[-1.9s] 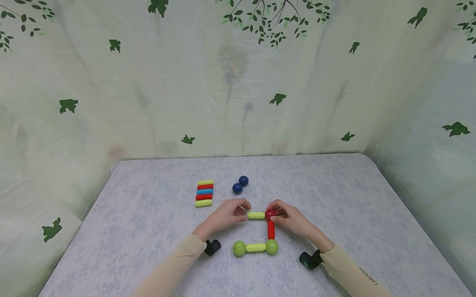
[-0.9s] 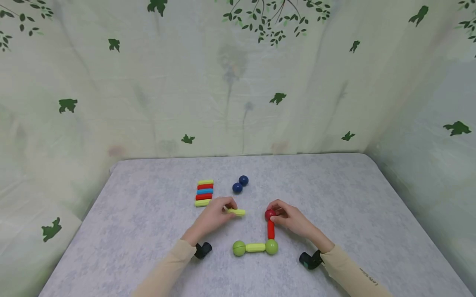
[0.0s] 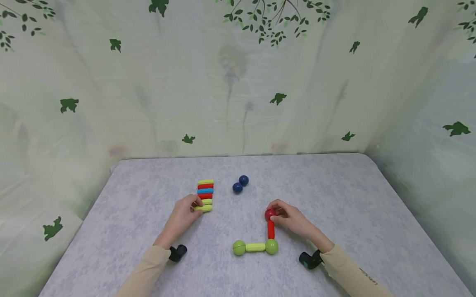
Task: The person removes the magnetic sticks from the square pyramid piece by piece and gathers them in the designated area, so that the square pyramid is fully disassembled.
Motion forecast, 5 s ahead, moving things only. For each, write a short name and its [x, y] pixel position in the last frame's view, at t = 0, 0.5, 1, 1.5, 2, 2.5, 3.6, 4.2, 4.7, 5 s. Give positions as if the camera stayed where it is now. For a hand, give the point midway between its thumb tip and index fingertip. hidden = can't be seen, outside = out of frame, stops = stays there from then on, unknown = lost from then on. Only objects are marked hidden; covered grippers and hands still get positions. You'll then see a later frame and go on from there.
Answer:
green magnetic ball: [239, 247] [239, 247] [239, 247] [239, 247] [239, 245] [241, 240] [250, 188] [247, 188] stops
left hand: [196, 208] [197, 207] [226, 236] [237, 251] [239, 248] [240, 242] [245, 188] [243, 187] [241, 197] [247, 225]

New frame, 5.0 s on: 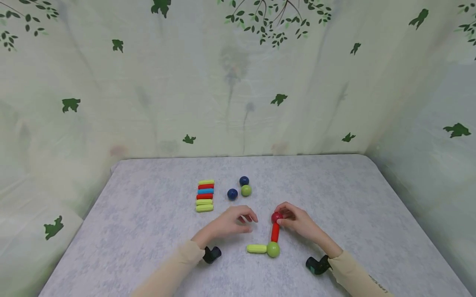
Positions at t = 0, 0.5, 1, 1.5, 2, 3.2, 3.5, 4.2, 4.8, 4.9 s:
light green magnetic stick: [257, 248] [258, 249] [257, 246] [241, 234] [214, 219] [203, 215] stops
green magnetic ball: [273, 249] [273, 249] [273, 249] [273, 249] [269, 248] [250, 232] [245, 230] [244, 229] [253, 200] [254, 198]
red magnetic stick: [275, 233] [275, 233] [275, 233] [275, 233] [274, 232] [264, 227] [260, 229] stops
red magnetic ball: [277, 218] [277, 217] [277, 218] [277, 218] [277, 218] [279, 223] [276, 225] stops
left hand: [248, 225] [259, 251] [258, 248] [241, 235] [214, 220] [231, 228] [245, 232] [246, 230] [251, 202] [252, 199]
right hand: [269, 216] [269, 216] [269, 216] [269, 217] [269, 217] [268, 221] stops

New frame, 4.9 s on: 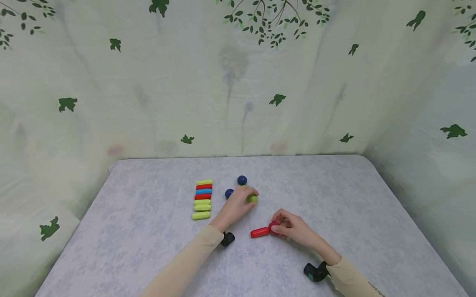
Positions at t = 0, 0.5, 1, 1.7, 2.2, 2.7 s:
red magnetic stick: [260, 233] [260, 233] [259, 232] [257, 231] [235, 222] [205, 222]
red magnetic ball: [274, 228] [275, 228] [274, 228] [270, 226] [271, 218] [269, 204]
left hand: [250, 199] [250, 196] [250, 220] [253, 230] [231, 223] [201, 224]
right hand: [265, 225] [265, 225] [265, 225] [262, 223] [263, 214] [262, 201]

